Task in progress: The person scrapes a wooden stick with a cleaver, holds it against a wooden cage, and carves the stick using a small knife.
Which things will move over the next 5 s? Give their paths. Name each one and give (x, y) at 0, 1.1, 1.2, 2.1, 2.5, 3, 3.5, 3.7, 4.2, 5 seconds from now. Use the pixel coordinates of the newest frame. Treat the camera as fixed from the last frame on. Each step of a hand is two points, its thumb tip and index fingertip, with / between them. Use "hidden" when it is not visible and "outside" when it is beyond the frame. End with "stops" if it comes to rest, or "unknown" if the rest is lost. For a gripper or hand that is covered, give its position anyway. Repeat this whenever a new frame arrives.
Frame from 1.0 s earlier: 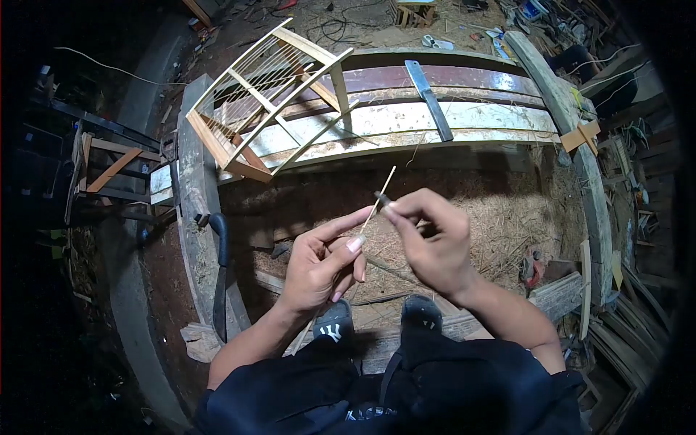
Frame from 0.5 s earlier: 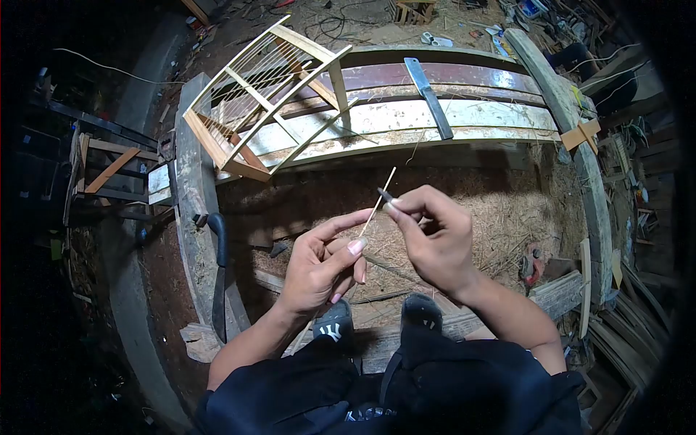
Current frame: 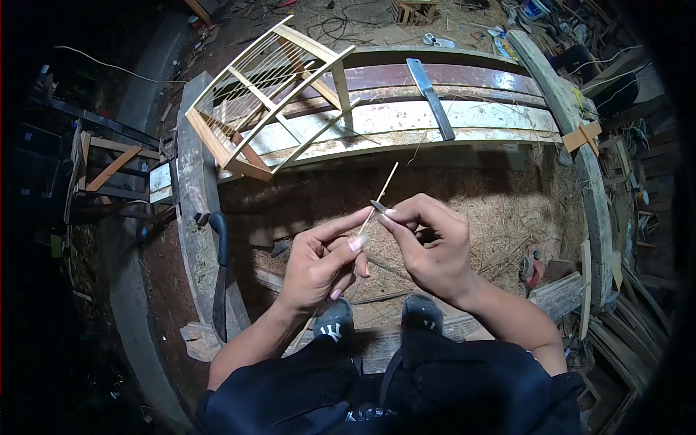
thin wooden stick: (367, 221) (373, 222) (374, 216) (366, 226) (366, 233) (368, 230) (374, 231) (375, 232) (359, 220) (272, 92)
small dark carving knife: (381, 208) (395, 196) (372, 230) (385, 207) (378, 223) (419, 180) (436, 225) (435, 225) (439, 217) (486, 104)
left hand: (358, 242)/(368, 214) (358, 240)/(372, 218) (357, 240)/(370, 217) (352, 242)/(371, 214) (351, 245)/(371, 219) (353, 247)/(373, 222) (362, 254)/(370, 229) (364, 253)/(372, 228) (338, 242)/(342, 232) (229, 147)/(233, 127)
right hand: (390, 222)/(396, 218) (401, 212)/(407, 209) (384, 243)/(390, 240) (393, 226)/(400, 221) (388, 235)/(393, 233) (418, 183)/(421, 178) (407, 188)/(400, 196) (406, 189)/(401, 197) (403, 186)/(404, 190) (383, 18)/(387, 31)

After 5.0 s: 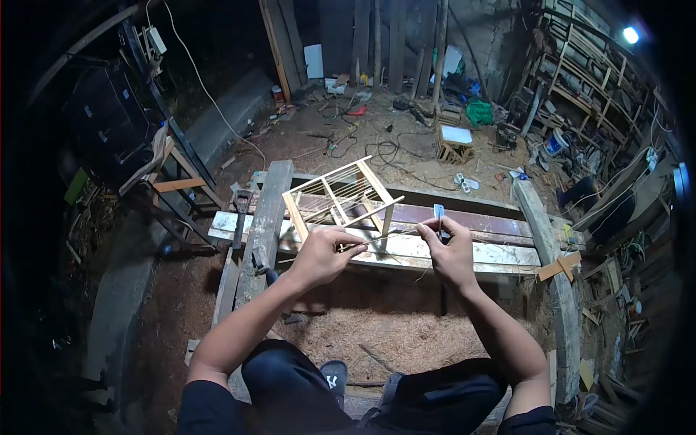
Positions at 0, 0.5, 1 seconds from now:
thin wooden stick: (383, 237) (399, 225) (402, 225)
small dark carving knife: (443, 256) (431, 222) (428, 227)
left hand: (362, 248)/(363, 241) (386, 248)/(394, 227) (385, 252)/(393, 231)
right hand: (421, 226)/(421, 227) (422, 222)/(422, 199) (421, 227)/(423, 221)

